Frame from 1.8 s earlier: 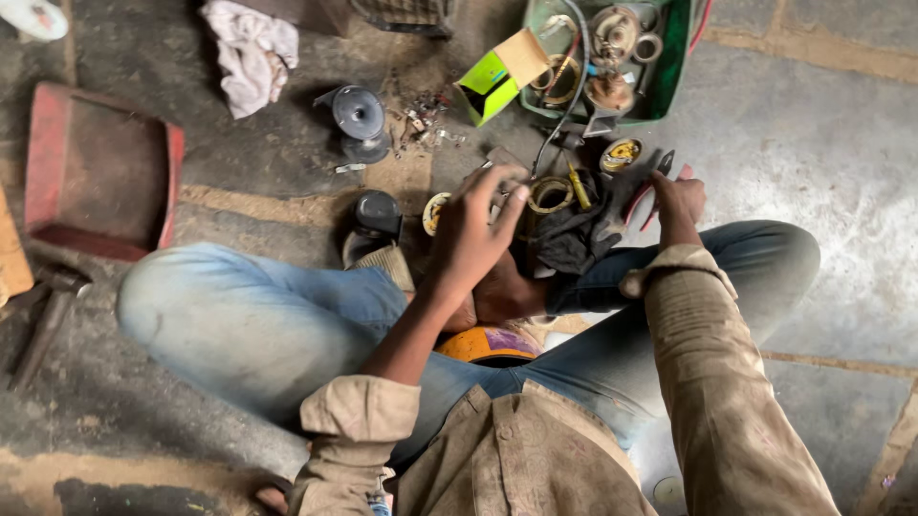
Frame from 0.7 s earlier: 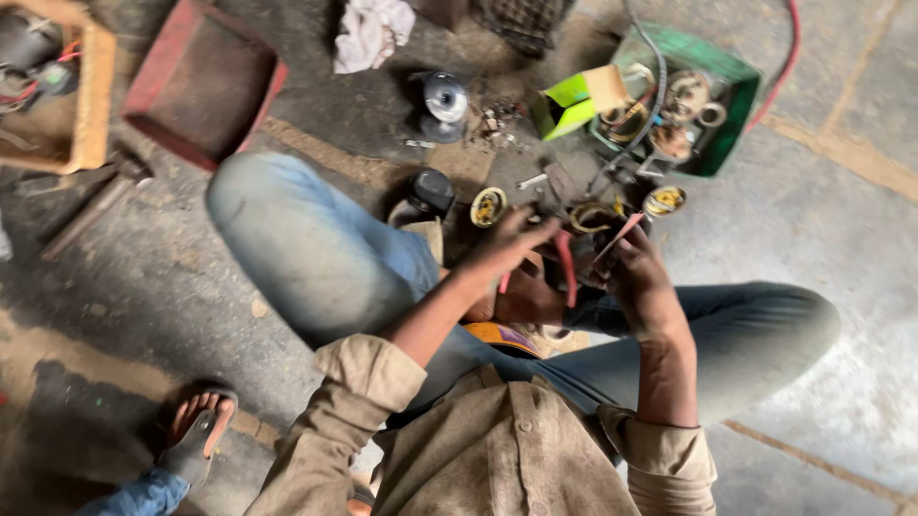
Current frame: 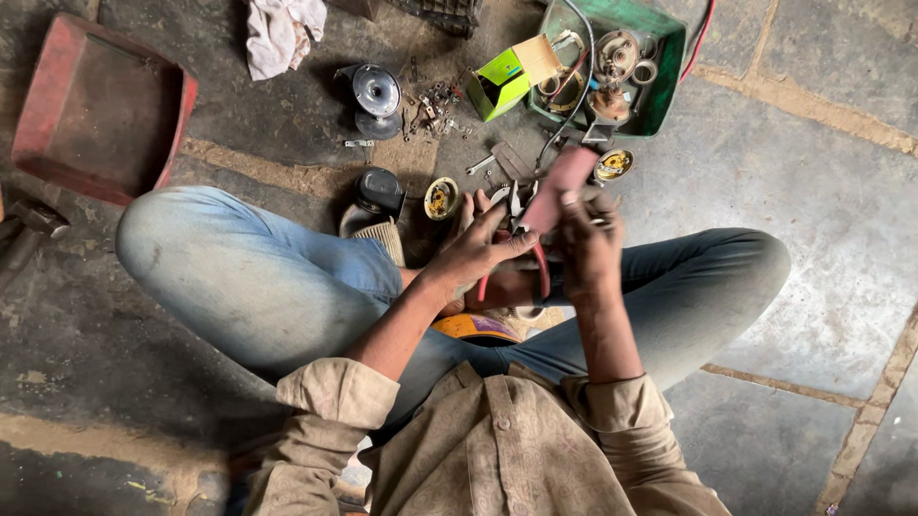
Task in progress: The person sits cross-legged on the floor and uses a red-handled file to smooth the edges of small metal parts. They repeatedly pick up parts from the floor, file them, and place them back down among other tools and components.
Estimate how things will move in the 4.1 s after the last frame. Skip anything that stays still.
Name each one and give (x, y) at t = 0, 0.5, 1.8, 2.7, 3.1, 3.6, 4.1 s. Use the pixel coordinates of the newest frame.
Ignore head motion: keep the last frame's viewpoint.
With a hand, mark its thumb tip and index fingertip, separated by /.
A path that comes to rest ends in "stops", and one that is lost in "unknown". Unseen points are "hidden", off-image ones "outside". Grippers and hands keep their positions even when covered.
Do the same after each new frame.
red-handled pliers: (514, 241) (509, 255) (507, 268) (488, 243) stops
reddish sandpaper strip: (558, 191) (554, 189) (539, 197) (520, 169) (520, 165) (526, 163) (521, 158)
left hand: (528, 240)/(509, 202) (492, 211)/(481, 198) (522, 224)/(517, 204) (493, 204)/(496, 188) (503, 194)/(486, 162) (502, 190)/(491, 162) (498, 196)/(495, 172)
right hand: (571, 193)/(570, 202) (563, 202)/(557, 213) (554, 227)/(545, 215) (533, 237)/(525, 199) (529, 234)/(515, 198) (531, 231)/(519, 193) (530, 240)/(516, 201)

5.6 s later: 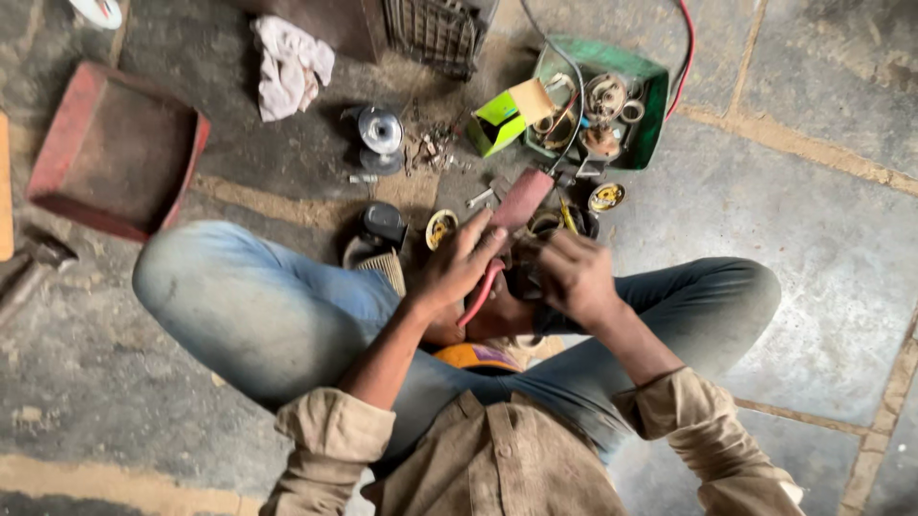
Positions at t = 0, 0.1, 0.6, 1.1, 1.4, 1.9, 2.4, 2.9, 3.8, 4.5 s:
left hand: (504, 232)/(490, 207) (500, 233)/(499, 221) (505, 235)/(493, 212) (502, 232)/(491, 207) (502, 230)/(493, 205) (499, 228)/(492, 206) (500, 221)/(498, 196) (501, 225)/(491, 197) (491, 224)/(485, 200) (488, 218)/(485, 196)
right hand: (537, 274)/(521, 240) (536, 270)/(519, 238) (539, 279)/(522, 241) (539, 274)/(529, 244) (541, 284)/(533, 252) (539, 280)/(536, 258) (527, 286)/(526, 254) (531, 258)/(514, 233) (529, 276)/(519, 243) (533, 263)/(527, 239)

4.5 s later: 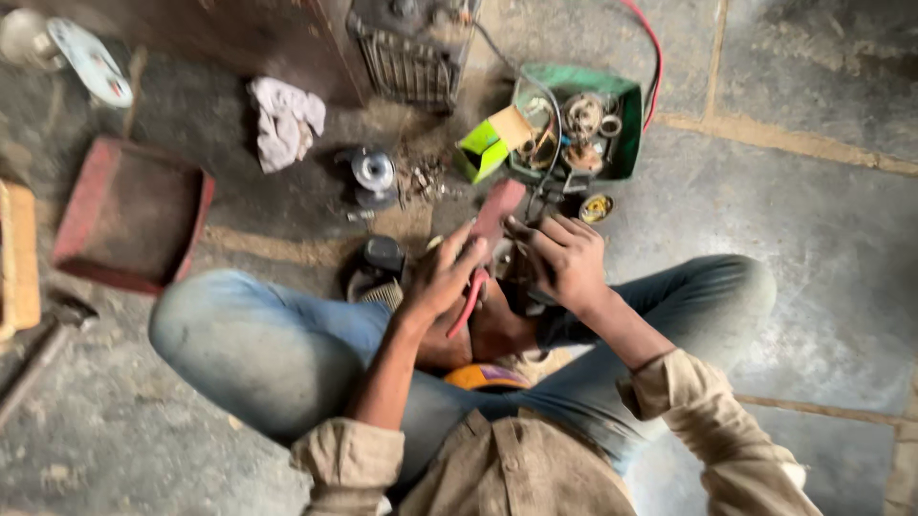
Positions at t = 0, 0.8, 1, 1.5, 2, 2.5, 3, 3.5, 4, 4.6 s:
red-handled pliers: (475, 284) (427, 296) (408, 299) (412, 288) (423, 288) (427, 290) (430, 293) (434, 292) (433, 290) (440, 288)
reddish sandpaper strip: (496, 215) (442, 218) (419, 221) (421, 212) (429, 216) (436, 217) (441, 218) (446, 218) (443, 217) (450, 213)
small flat metal contact: hidden hidden hidden hidden (472, 219) (475, 222) (445, 246) (449, 249) (450, 251) hidden
left hand: (481, 239)/(477, 218) (428, 246)/(429, 226) (408, 251)/(414, 254) (415, 237)/(404, 216) (426, 240)/(429, 243) (432, 244)/(440, 242) (435, 246)/(441, 247) (437, 245)/(437, 252) (435, 248)/(432, 239) (440, 243)/(440, 243)
right hand: (529, 278)/(520, 255) (483, 291)/(464, 263) (463, 294)/(456, 274) (456, 285)/(435, 261) (486, 230)/(477, 225) (491, 232)/(482, 230) (469, 270)/(456, 251) (457, 255)/(462, 246) (457, 252)/(473, 259) (465, 243)/(472, 242)

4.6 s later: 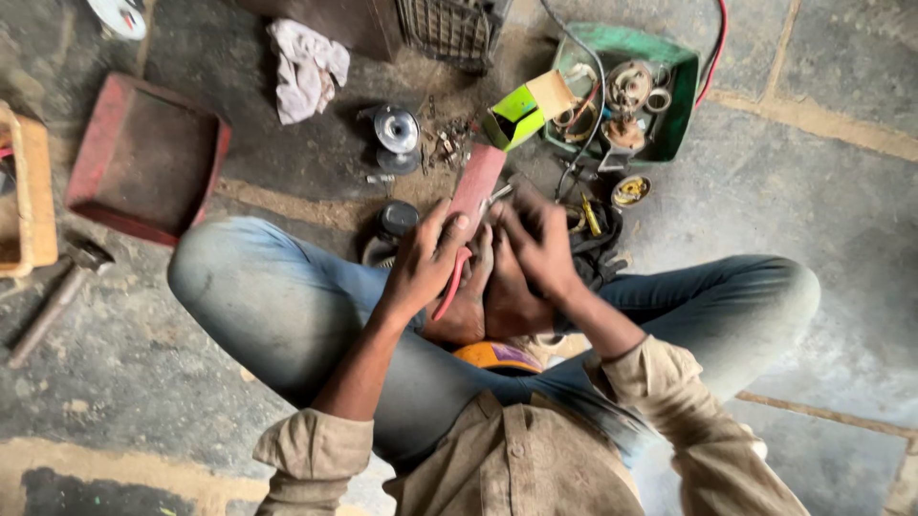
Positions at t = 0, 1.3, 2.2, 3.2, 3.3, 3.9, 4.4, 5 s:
red-handled pliers: (459, 264) (457, 261) (452, 257) (441, 378) (431, 343) (449, 320) (448, 317) (448, 296)
reddish sandpaper strip: (476, 186) (472, 181) (464, 174) (386, 297) (374, 260) (415, 244) (418, 244) (426, 224)
green parts tray: (621, 95) (621, 95) (621, 95) (621, 95) (621, 95) (640, 67) (651, 59) (651, 59)
round metal housing with yellow coil: (630, 191) (630, 191) (630, 191) (630, 191) (630, 191) (630, 191) (623, 154) (615, 108)
left hand: (462, 217)/(462, 216) (461, 214)/(459, 215) (452, 208)/(455, 204) (401, 349)/(424, 344) (391, 307)/(410, 310) (422, 279)/(438, 286) (426, 279)/(434, 293) (431, 257)/(439, 273)
right hand: (489, 219)/(496, 218) (479, 223)/(491, 228) (510, 200)/(510, 195) (425, 239)/(425, 220) (462, 215)/(461, 193) (600, 101)/(599, 120) (620, 164)/(676, 180) (594, 134)/(628, 118)

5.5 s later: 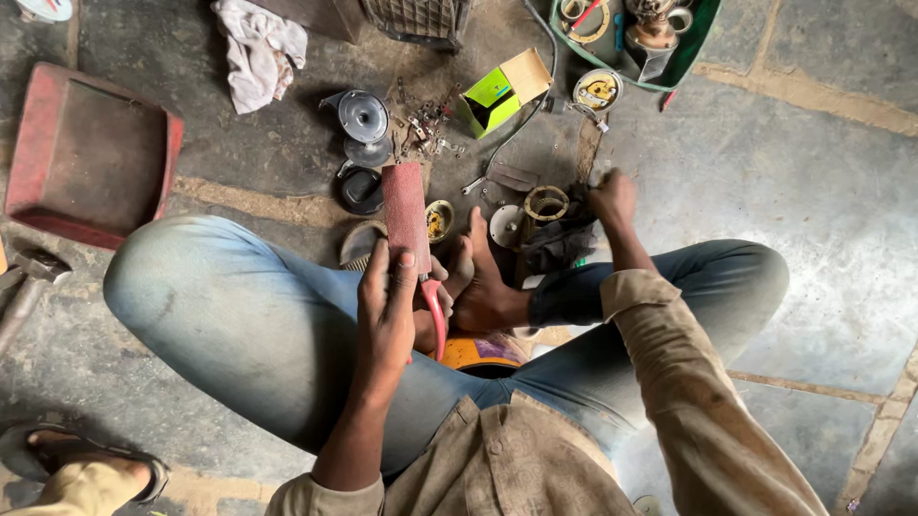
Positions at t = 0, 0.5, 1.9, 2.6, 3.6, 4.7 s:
red-handled pliers: (430, 295) (430, 294) (430, 294) (430, 294) (426, 291) (378, 266)
reddish sandpaper strip: (406, 218) (406, 217) (409, 218) (408, 220) (400, 217) (288, 195)
round metal housing with yellow coil: (438, 221) (438, 221) (438, 221) (438, 221) (438, 221) (443, 144)
silver metal disc: (508, 225) (508, 225) (515, 215) (577, 131) stops
dark grey rag: (562, 238) (569, 238) (601, 209) stops
left hand: (410, 253)/(422, 263) (411, 252)/(423, 262) (414, 254)/(424, 264) (412, 255)/(421, 268) (406, 254)/(416, 260) (327, 235)/(339, 231)
right hand: (591, 179)/(600, 174) (526, 260)/(564, 204) (519, 217)/(524, 199) (559, 131)/(589, 120) (477, 178)/(469, 169) (443, 160)/(466, 162)

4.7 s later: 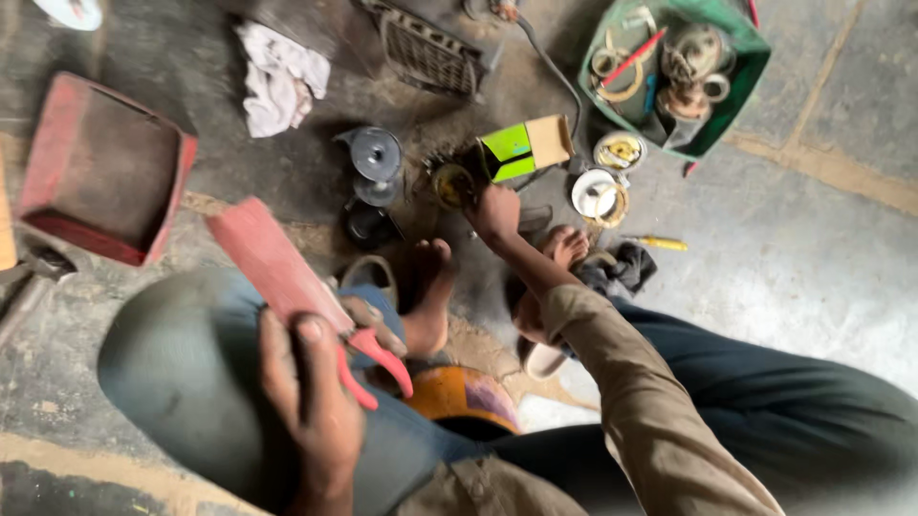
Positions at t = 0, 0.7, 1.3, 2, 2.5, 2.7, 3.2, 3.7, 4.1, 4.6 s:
red-handled pliers: (364, 345) (347, 305) (425, 313) (423, 279) (385, 195) (386, 189) (394, 204) (405, 301) outside (421, 339)
reddish sandpaper strip: (280, 268) (273, 213) (407, 233) (413, 195) (377, 105) (370, 85) (379, 98) (371, 197) (376, 441) (388, 237)
left hand: (314, 316)/(330, 303) (298, 265)/(322, 253) (407, 274)/(415, 286) (415, 228)/(418, 229) (371, 134)/(380, 132) (370, 124)/(377, 119) (376, 145)/(390, 142) (371, 250)/(383, 225) outside/(423, 477) (399, 275)/(420, 254)
right hand: (456, 190)/(479, 194) (501, 213)/(513, 189) (499, 257)/(504, 235) (619, 311)/(625, 294) (723, 61)/(737, 45) (439, 204)/(442, 194) (375, 262)/(378, 255) (387, 247)/(395, 235) (392, 267)/(404, 253) (539, 182)/(563, 170)

